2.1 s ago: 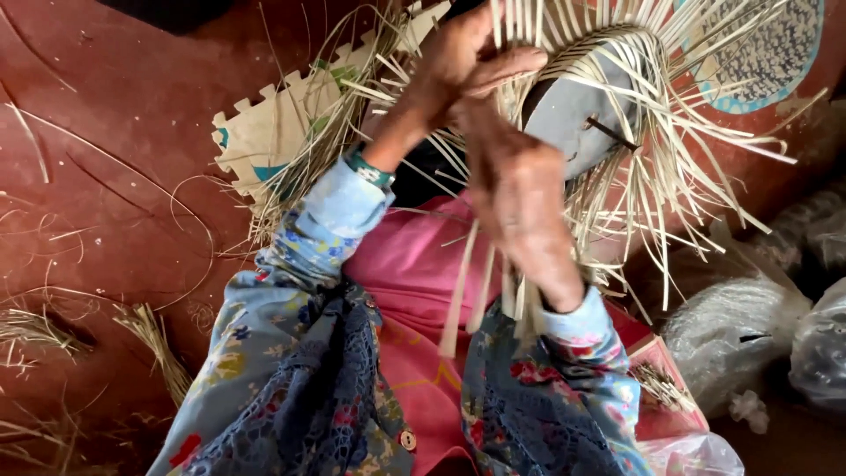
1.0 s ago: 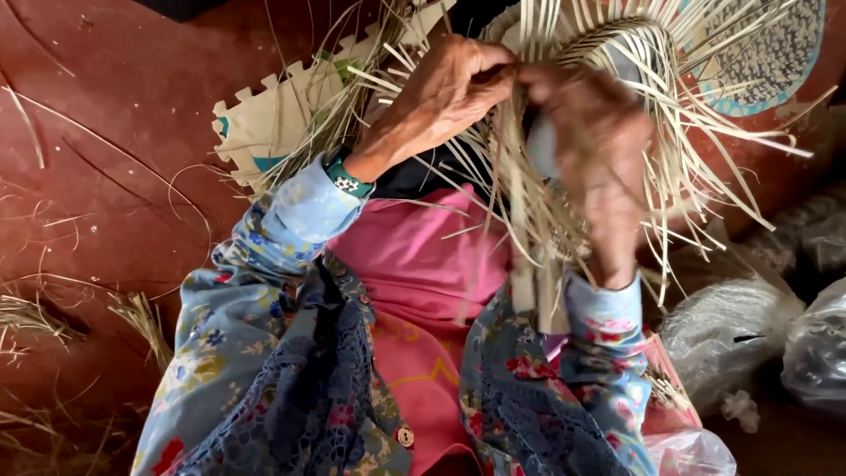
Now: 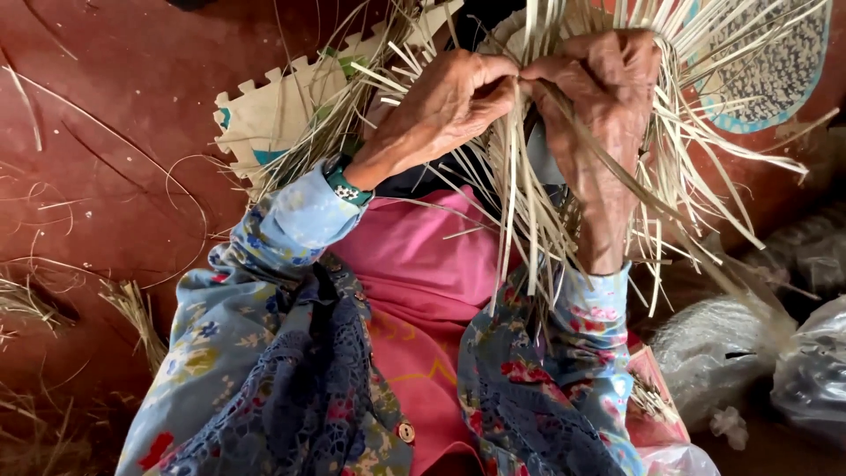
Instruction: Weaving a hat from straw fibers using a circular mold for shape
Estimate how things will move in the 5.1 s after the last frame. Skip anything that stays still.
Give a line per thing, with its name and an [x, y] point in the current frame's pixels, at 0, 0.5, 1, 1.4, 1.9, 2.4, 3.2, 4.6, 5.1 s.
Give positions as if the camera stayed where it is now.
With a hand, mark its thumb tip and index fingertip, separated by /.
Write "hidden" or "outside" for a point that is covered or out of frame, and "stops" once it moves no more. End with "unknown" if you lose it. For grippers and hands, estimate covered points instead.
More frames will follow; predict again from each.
partly woven straw hat on a round gray mold: [584, 108] [586, 98] [573, 99] [573, 91] [582, 92] [576, 82] [578, 80] [585, 76] [593, 82]
left hand: [484, 85]/[485, 74] [497, 74]/[507, 65] [503, 71]/[511, 69] [515, 63]/[506, 63] [520, 70]/[520, 77] [519, 69]/[516, 80] [522, 74]/[526, 77] [542, 62]/[544, 66] [522, 60]/[533, 49]
right hand: [516, 72]/[528, 59] [529, 60]/[536, 56] [523, 65]/[529, 55] [531, 69]/[533, 64] [532, 90]/[532, 67] [537, 76]/[545, 63] [567, 86]/[573, 51] [571, 36]/[578, 43] [567, 66]/[587, 43]

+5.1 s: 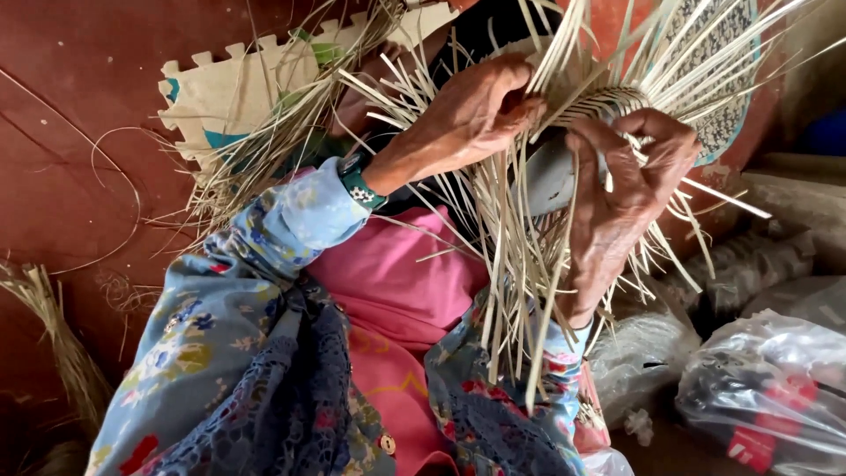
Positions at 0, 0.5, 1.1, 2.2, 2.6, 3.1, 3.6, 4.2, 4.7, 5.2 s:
left hand: [510, 97]/[522, 88] [532, 106]/[533, 83] [538, 109]/[528, 108] [547, 109]/[533, 87] [548, 105]/[545, 73] [551, 117]/[559, 83] [555, 124]/[562, 92] [562, 112]/[554, 97] [551, 104]/[537, 102] [555, 102]/[560, 96]
right hand: [563, 125]/[586, 111] [573, 87]/[584, 88] [568, 75]/[573, 89] [559, 156]/[563, 151] [588, 139]/[606, 133] [578, 112]/[587, 109] [590, 97]/[590, 106] [657, 131]/[659, 130] [584, 122]/[582, 109] [560, 128]/[567, 135]

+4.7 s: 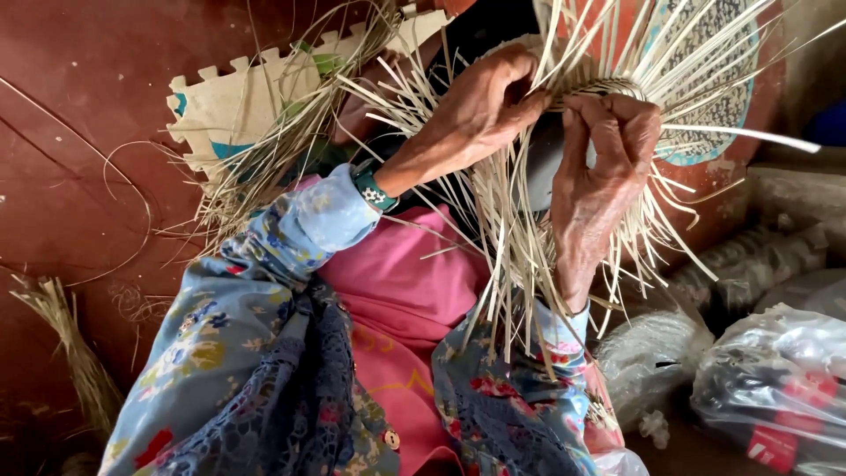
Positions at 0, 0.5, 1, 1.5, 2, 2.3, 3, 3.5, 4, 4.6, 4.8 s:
left hand: [543, 94]/[529, 92] [546, 91]/[551, 84] [519, 84]/[541, 87] [491, 93]/[471, 117] [499, 96]/[492, 124] [507, 94]/[498, 116] [492, 95]/[500, 110] [502, 102]/[500, 99] [490, 91]/[496, 109] [521, 89]/[504, 103] [520, 96]/[507, 105]
right hand: [573, 106]/[571, 93] [551, 114]/[558, 121] [438, 157]/[430, 149] [541, 157]/[557, 140] [637, 134]/[592, 108] [544, 134]/[576, 94] [550, 101]/[546, 92] [522, 94]/[532, 96] [520, 94]/[530, 86] [526, 191]/[541, 113] [537, 86]/[543, 79]

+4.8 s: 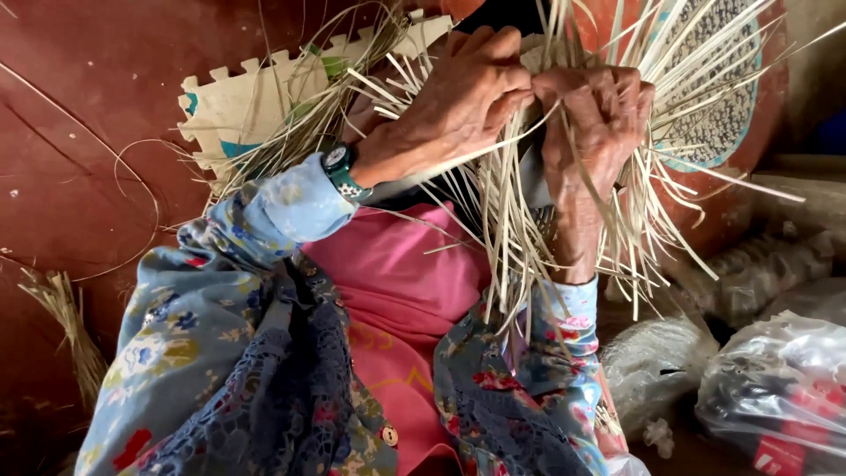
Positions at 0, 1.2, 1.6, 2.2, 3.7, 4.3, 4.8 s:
left hand: [525, 93]/[512, 101] [530, 84]/[513, 64] [535, 93]/[526, 102] [544, 82]/[532, 84] [489, 71]/[550, 91] [554, 98]/[563, 54] [562, 94]/[568, 74]
right hand: [542, 81]/[548, 75] [554, 96]/[568, 89] [569, 94]/[593, 79] [550, 114]/[563, 112] [583, 138]/[596, 118] [593, 101]/[600, 101] [620, 61]/[651, 53]

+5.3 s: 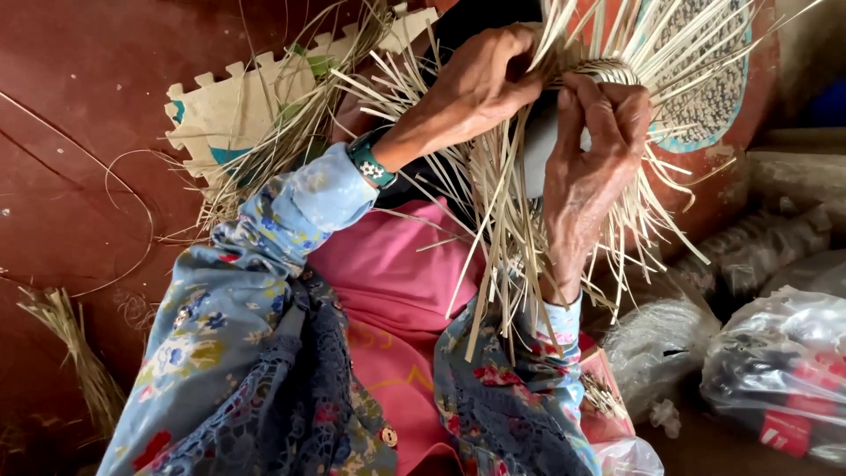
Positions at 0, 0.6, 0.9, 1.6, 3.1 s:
left hand: [522, 85]/[527, 56] [559, 75]/[540, 72] [551, 64]/[547, 62] [503, 71]/[493, 84] [506, 80]/[483, 92]
right hand: [568, 89]/[571, 73] [540, 108]/[544, 118] [430, 146]/[424, 141] [412, 167]/[409, 144] [532, 63]/[548, 64]

